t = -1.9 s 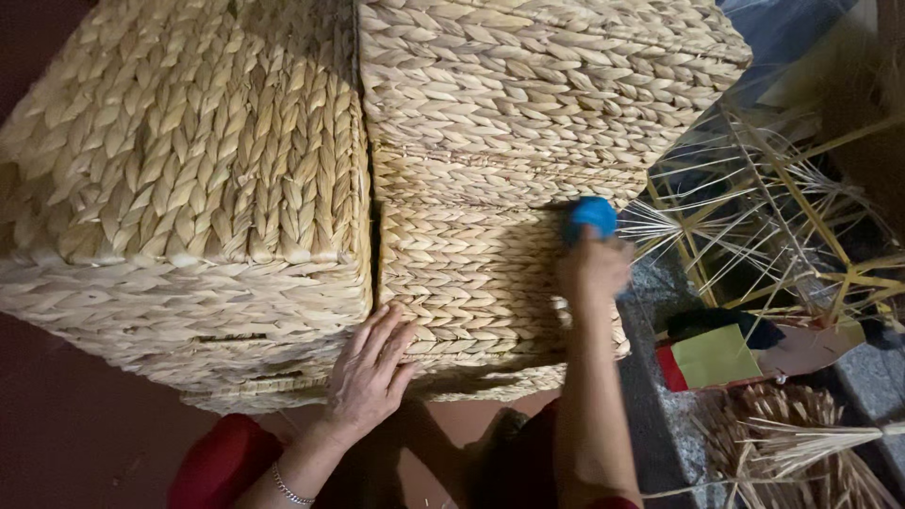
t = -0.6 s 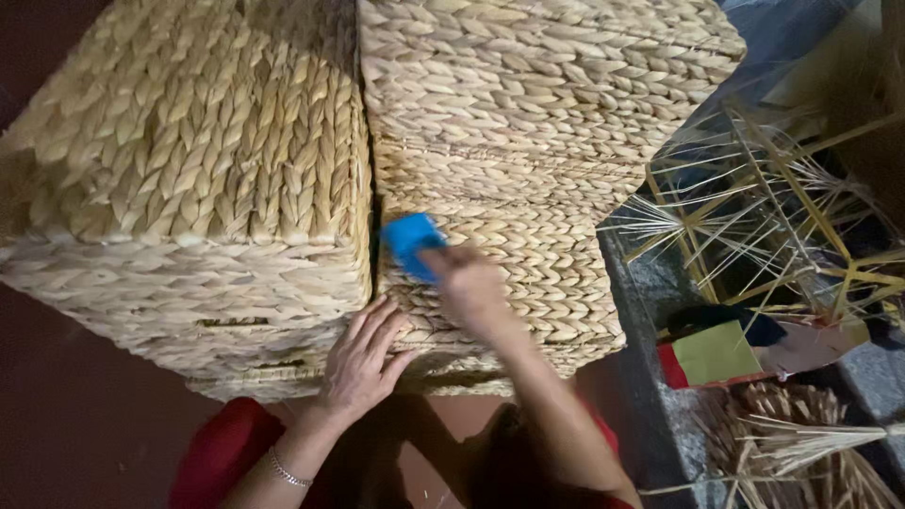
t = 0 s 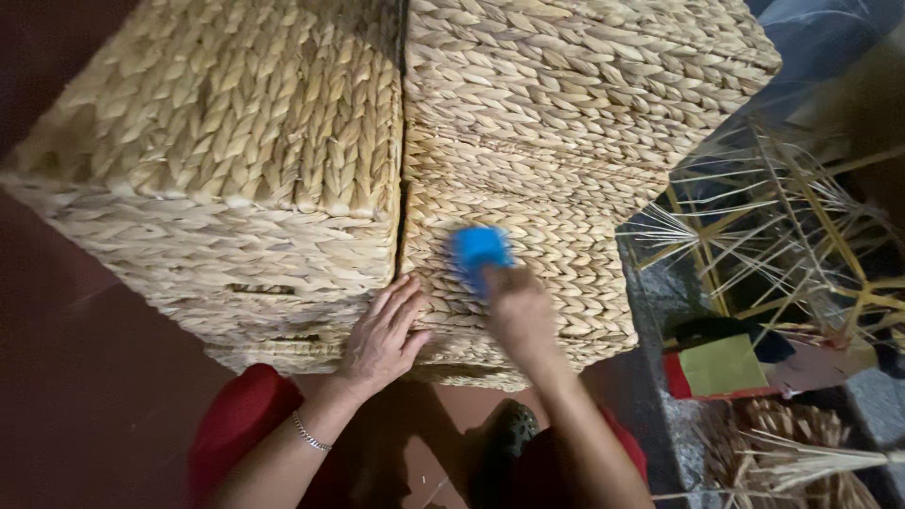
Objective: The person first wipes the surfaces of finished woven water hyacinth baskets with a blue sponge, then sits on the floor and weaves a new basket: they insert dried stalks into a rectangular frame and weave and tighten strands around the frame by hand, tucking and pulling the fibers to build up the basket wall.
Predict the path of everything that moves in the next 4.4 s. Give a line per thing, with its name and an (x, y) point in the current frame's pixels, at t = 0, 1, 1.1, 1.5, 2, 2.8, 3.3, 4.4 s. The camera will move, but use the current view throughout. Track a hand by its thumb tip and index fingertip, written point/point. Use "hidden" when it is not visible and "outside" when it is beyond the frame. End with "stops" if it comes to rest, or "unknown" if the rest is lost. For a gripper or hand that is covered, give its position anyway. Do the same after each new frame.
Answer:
blue wiping cloth (sponge): (482, 260) (308, 293) (231, 271) (120, 219) (359, 251) (332, 288) (179, 313) (166, 349)
left hand: (429, 335)/(425, 294) (316, 313)/(284, 276) (233, 295)/(210, 270) (155, 223)/(79, 206) (358, 278)/(354, 256) (336, 298)/(328, 282) (189, 309)/(158, 313) (174, 330)/(139, 333)
right hand: (505, 287)/(495, 270) (346, 363)/(339, 300) (359, 299)/(367, 235) (362, 236)/(415, 157) (386, 196)/(404, 148) (390, 202)/(416, 152) (367, 232)/(410, 172) (365, 226)/(406, 175)

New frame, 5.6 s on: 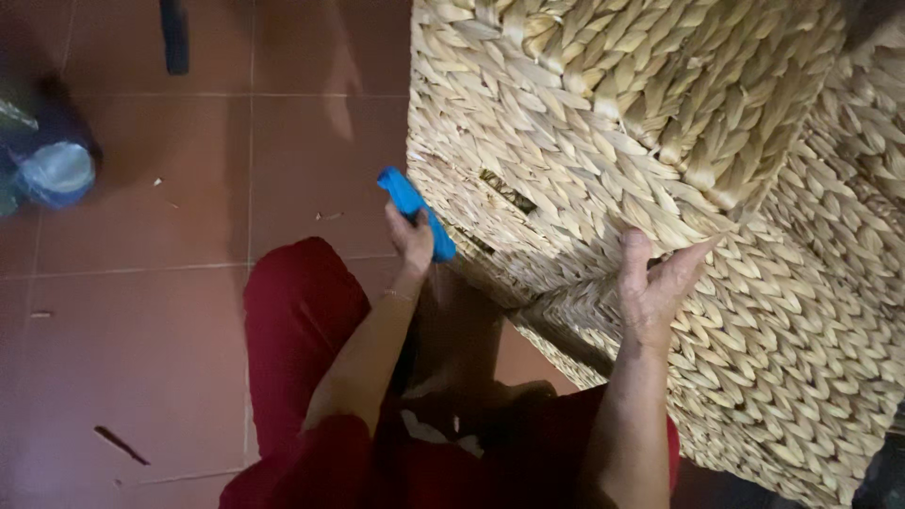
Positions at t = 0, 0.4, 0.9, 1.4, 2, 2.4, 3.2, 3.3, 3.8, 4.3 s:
blue wiping cloth (sponge): (417, 213) (512, 279) (401, 223) (550, 290) (402, 157) (550, 270) (624, 236) (614, 258) (430, 85) (618, 273)
left hand: (425, 193)/(399, 177) (510, 297)/(517, 256) (398, 205)/(387, 199) (538, 313)/(552, 285) (422, 167)/(379, 146) (536, 284)/(562, 266) (604, 248)/(622, 225) (590, 277)/(626, 259) (457, 115)/(422, 78) (582, 296)/(603, 268)
right hand: (634, 231)/(712, 209) (632, 228)/(712, 205) (629, 230)/(720, 211) (632, 231)/(723, 204) (628, 224)/(728, 198) (635, 226)/(727, 196) (702, 245)/(722, 183) (725, 251)/(721, 177) (698, 243)/(702, 183) (712, 253)/(690, 183)

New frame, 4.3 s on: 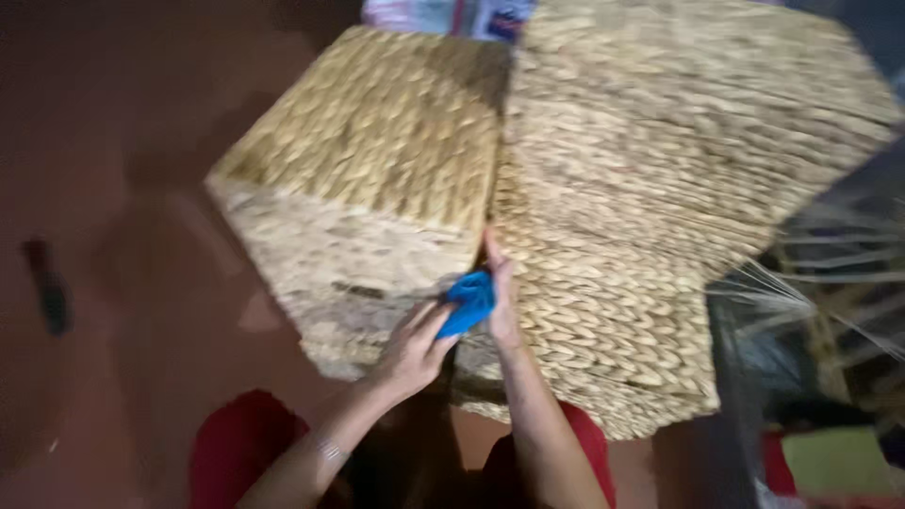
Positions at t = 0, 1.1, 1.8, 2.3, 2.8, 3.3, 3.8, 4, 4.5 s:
blue wiping cloth (sponge): (467, 303) (501, 290) (621, 286) (620, 270) (508, 319) (781, 423) (502, 338) (562, 346) (598, 379)
left hand: (452, 333)/(454, 304) (484, 363)/(489, 338) (496, 369)/(503, 339) (495, 376)/(503, 342) (481, 374)/(490, 337) (489, 379)/(500, 342) (480, 372)/(485, 339) (490, 370)/(494, 343) (488, 370)/(495, 335)
right hand: (510, 258)/(485, 223) (500, 325)/(506, 282) (625, 299)/(622, 275) (634, 295)/(625, 264) (525, 368)/(507, 329) (769, 435)/(800, 401) (503, 389)/(500, 344) (578, 399)/(559, 356) (593, 427)/(590, 382)

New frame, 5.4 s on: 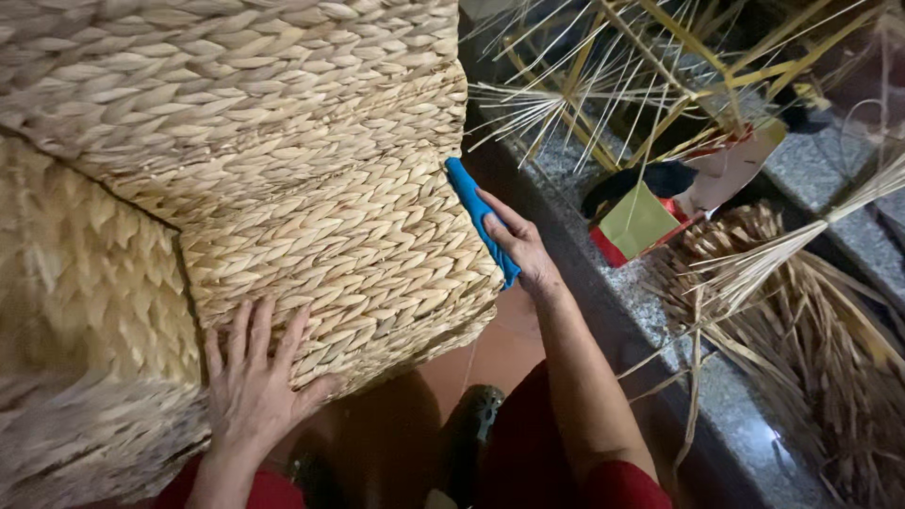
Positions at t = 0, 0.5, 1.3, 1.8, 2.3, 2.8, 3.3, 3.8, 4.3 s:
blue wiping cloth (sponge): (482, 222) (511, 304) (540, 300) (510, 13) (257, 47) (333, 14) (318, 96) (415, 113) (325, 162)
left hand: (339, 378)/(303, 307) (338, 371)/(302, 309) (356, 348)/(315, 282) (368, 340)/(330, 269) (371, 341)/(328, 274) (364, 325)/(335, 266) (374, 332)/(331, 267) (372, 329)/(327, 265) (370, 338)/(328, 274)
right hand: (483, 216)/(480, 189) (493, 277)/(485, 258) (511, 273)/(509, 260) (500, 38)/outside (302, 87)/(275, 66) (322, 31)/outside (346, 119)/(317, 109) (403, 128)/(397, 82) (359, 174)/(312, 151)

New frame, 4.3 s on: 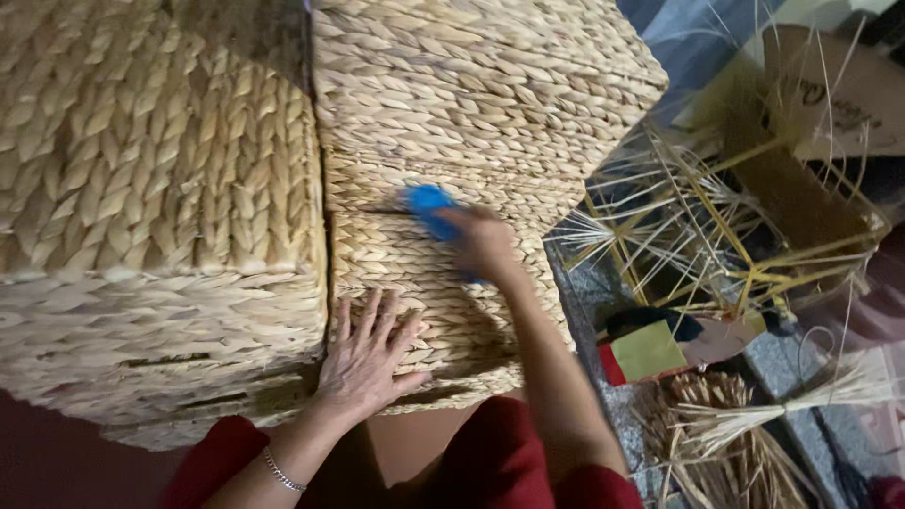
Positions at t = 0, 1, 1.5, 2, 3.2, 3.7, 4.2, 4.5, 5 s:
blue wiping cloth (sponge): (440, 221) (494, 237) (351, 241) (530, 249) (274, 318) outside (269, 247) outside (215, 317)
left hand: (427, 377)/(417, 308) (429, 379)/(417, 309) (416, 381)/(396, 326) (393, 379)/(388, 323) (305, 367)/(240, 316) (62, 269)/outside (256, 275)/(267, 271) outside (230, 339)/(219, 310)
right hand: (459, 240)/(436, 209) (513, 255)/(497, 219) (375, 272)/(344, 240) (527, 263)/(524, 232) (295, 402)/(295, 321) (288, 235)/(296, 177) (294, 222)/(286, 180) (281, 214)/(276, 173) (267, 203)/(262, 162)

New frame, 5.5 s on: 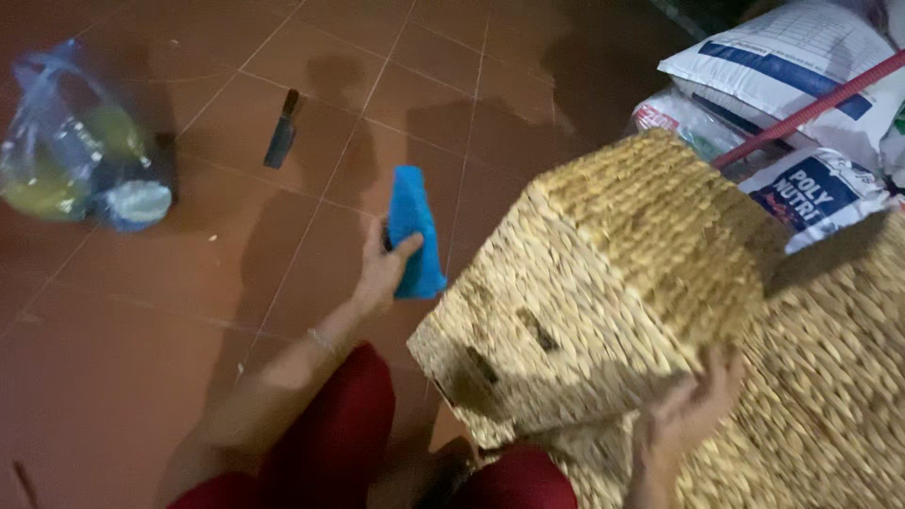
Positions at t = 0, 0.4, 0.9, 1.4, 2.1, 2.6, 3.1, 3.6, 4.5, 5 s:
blue wiping cloth (sponge): (413, 236) (601, 235) (582, 273) (557, 380) (659, 252) (603, 362) (680, 317) (638, 228) (631, 220) (547, 338)
left hand: (425, 234)/(404, 204) (570, 256)/(626, 230) (588, 305)/(619, 288) (532, 405)/(569, 383) (668, 266)/(645, 242) (588, 372)/(628, 367) (693, 310)/(656, 304) (642, 232)/(618, 231) (637, 220)/(619, 206) (555, 335)/(550, 352)
right hand: (686, 374)/(712, 344) (687, 375)/(725, 358) (672, 430)/(712, 414) (644, 464)/(673, 455) (595, 462)/(632, 465) (586, 466)/(627, 461) outside outside (653, 489)/(657, 500) (641, 494)/(646, 504)

